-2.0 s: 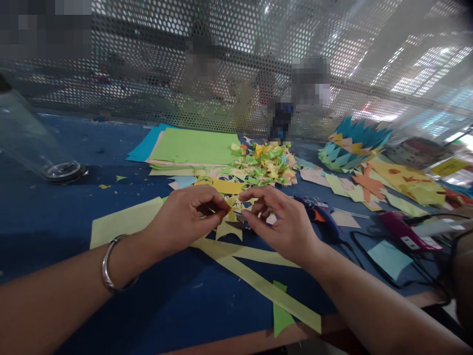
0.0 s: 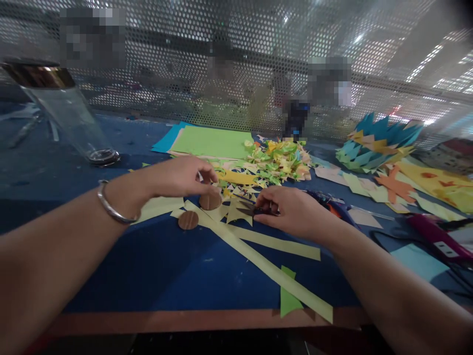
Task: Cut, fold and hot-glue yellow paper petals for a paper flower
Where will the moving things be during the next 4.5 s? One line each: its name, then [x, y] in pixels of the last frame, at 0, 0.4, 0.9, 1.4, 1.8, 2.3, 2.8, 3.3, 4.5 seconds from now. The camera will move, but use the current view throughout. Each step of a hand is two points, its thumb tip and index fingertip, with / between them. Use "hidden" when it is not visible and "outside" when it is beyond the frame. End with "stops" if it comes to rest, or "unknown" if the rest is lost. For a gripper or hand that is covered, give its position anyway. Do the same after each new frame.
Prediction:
small dark-handled scissors: [255, 209] [263, 202] [274, 189] [274, 183] [281, 176] [279, 179] [278, 176] stops
pale yellow paper piece: [239, 211] [244, 210] [246, 189] [250, 192] [258, 182] [255, 184] [256, 172] [249, 172] [243, 168]
brown cardboard disc: [211, 200] hidden hidden hidden [213, 199] [234, 171] [251, 185] [247, 185] [245, 180]
left hand: [215, 191]/[213, 186] [242, 213]/[234, 199] [238, 193]/[236, 188] [249, 185]/[243, 187] [212, 207]/[207, 194] [231, 173]/[228, 175] [252, 190]/[236, 189] [250, 190]/[246, 177] [248, 182]/[243, 181]
right hand: [259, 216]/[261, 211] [270, 201]/[273, 208] [276, 181]/[281, 190] [255, 191]/[270, 191] [264, 183]/[278, 187] [261, 188]/[272, 191] [265, 188]/[272, 190] [260, 188]/[266, 189] [261, 179]/[268, 192]

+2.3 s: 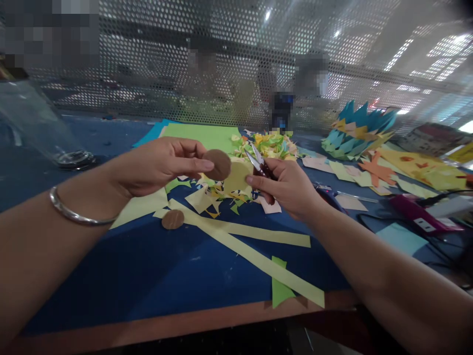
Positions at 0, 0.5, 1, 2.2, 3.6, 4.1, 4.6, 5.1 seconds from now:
small dark-handled scissors: [261, 168] [260, 165] [258, 164] [256, 165] [243, 171] [242, 169] [241, 171] [243, 166]
pale yellow paper piece: [239, 176] [238, 163] [231, 164] [225, 159] hidden hidden hidden hidden
brown cardboard disc: [217, 165] [235, 177] [232, 178] [228, 173] [231, 170] [229, 171] [228, 175] [225, 171]
left hand: [213, 166]/[211, 168] [235, 182]/[219, 182] [234, 183]/[230, 170] [231, 174]/[226, 173] [232, 174]/[232, 169] [231, 174]/[232, 168] [234, 176]/[233, 174] [229, 172]/[231, 168]
right hand: [245, 180]/[257, 182] [250, 179]/[257, 181] [244, 180]/[251, 181] [245, 170]/[253, 184] [247, 164]/[249, 198] [247, 164]/[252, 199] [244, 167]/[255, 203] [244, 165]/[251, 199]

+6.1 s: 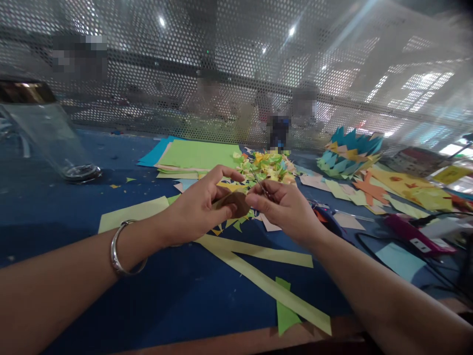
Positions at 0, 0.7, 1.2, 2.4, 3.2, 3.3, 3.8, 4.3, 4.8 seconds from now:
small dark-handled scissors: [265, 192] [257, 183] [250, 193] [250, 195] [249, 196] [249, 197] [246, 200] [245, 203] [257, 198]
pale yellow paper piece: [223, 202] [219, 188] [222, 189] [220, 184] [220, 184] [220, 184] [225, 188] [227, 191] [230, 188]
brown cardboard disc: [236, 205] [232, 194] [236, 196] [231, 197] [230, 198] [231, 199] [230, 204] [230, 207] [231, 209]
left hand: [242, 208]/[242, 182] [240, 197]/[237, 195] [243, 202]/[241, 198] [238, 201]/[241, 205] [237, 204]/[241, 206] [238, 206]/[240, 208] [237, 211]/[240, 214] [235, 217]/[238, 220] [237, 217]/[238, 221]
right hand: [245, 197]/[253, 204] [257, 183]/[256, 200] [251, 191]/[256, 218] [251, 193]/[257, 221] [251, 195]/[258, 222] [251, 197]/[257, 222] [250, 200]/[259, 225] [249, 204]/[258, 227] [243, 209]/[252, 211]

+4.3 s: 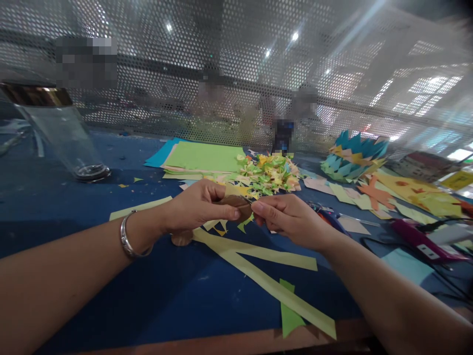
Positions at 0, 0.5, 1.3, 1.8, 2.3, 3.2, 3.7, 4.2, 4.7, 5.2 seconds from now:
small dark-handled scissors: [251, 204] [262, 199] [275, 192] [258, 189] [256, 189] [256, 192] [255, 195] [254, 196] [250, 203] [248, 205]
pale yellow paper piece: [233, 191] [236, 189] [242, 185] [222, 176] [223, 176] [240, 180] [237, 181] [236, 185] hidden hidden
brown cardboard disc: [236, 207] [236, 209] [243, 197] [233, 188] [235, 187] [241, 196] [238, 199] [235, 201] [234, 208] [232, 211]
left hand: [241, 217]/[244, 220] [243, 217]/[243, 222] [253, 200]/[254, 198] [243, 185]/[246, 185] [243, 184]/[248, 185] [248, 197]/[253, 197] [246, 199]/[247, 201] [244, 204]/[244, 209] [242, 212]/[247, 218] [237, 219]/[249, 223]
right hand: [254, 204]/[263, 228] [248, 210]/[257, 212] [253, 200]/[261, 199] [260, 187]/[259, 210] [259, 188]/[260, 214] [259, 190]/[264, 220] [256, 194]/[264, 221] [255, 197]/[264, 223] [250, 207]/[266, 227] [248, 210]/[265, 228]

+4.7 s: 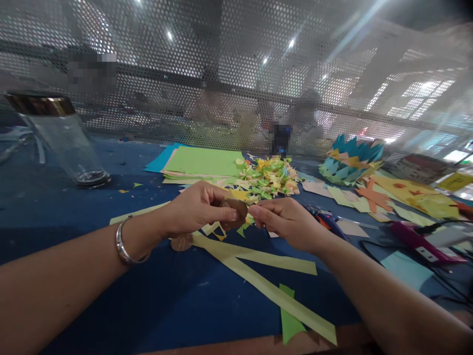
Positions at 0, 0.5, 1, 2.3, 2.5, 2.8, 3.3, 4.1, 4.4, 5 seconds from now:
small dark-handled scissors: [249, 207] [247, 209] [250, 199] [254, 192] [253, 195] [254, 199] [254, 199] [254, 198] [253, 199] [252, 201]
brown cardboard disc: [234, 212] [231, 215] [233, 210] [230, 188] [236, 195] [239, 201] [238, 201] [235, 200] [234, 201] [234, 206]
left hand: [241, 217]/[246, 222] [237, 224]/[248, 227] [245, 213]/[248, 211] [238, 189]/[239, 192] [242, 197]/[245, 197] [245, 204]/[247, 208] [245, 207]/[245, 212] [243, 205]/[243, 208] [243, 207]/[243, 209] [241, 213]/[241, 216]
right hand: [249, 211]/[265, 231] [247, 214]/[264, 232] [246, 207]/[259, 216] [257, 192]/[255, 216] [255, 192]/[258, 220] [256, 195]/[265, 224] [256, 196]/[265, 225] [256, 197]/[263, 224] [255, 198]/[263, 225] [254, 201]/[262, 227]

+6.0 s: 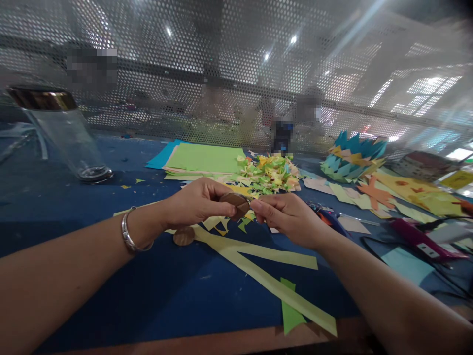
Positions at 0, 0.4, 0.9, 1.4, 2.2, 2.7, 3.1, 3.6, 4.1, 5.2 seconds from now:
small dark-handled scissors: [250, 202] [247, 205] [246, 210] [245, 211] [250, 204] [264, 197] [266, 198] [274, 191] [282, 183] [273, 192]
brown cardboard disc: [234, 205] [233, 208] [233, 211] [232, 213] [235, 212] [237, 216] [237, 225] [237, 231] [231, 230] [224, 202]
left hand: [237, 214]/[244, 220] [235, 216]/[245, 222] [233, 220]/[243, 227] [229, 222]/[231, 228] [236, 222]/[244, 226] [242, 226]/[252, 218] [243, 236]/[260, 209] [240, 234]/[242, 229] [237, 241]/[239, 229] [209, 212]/[206, 207]
right hand: [252, 203]/[264, 225] [251, 206]/[264, 227] [250, 209]/[265, 229] [248, 212]/[263, 229] [251, 199]/[259, 215] [249, 205]/[249, 200] [250, 204]/[272, 211] [258, 195]/[260, 191] [268, 186]/[270, 190] [260, 194]/[263, 198]

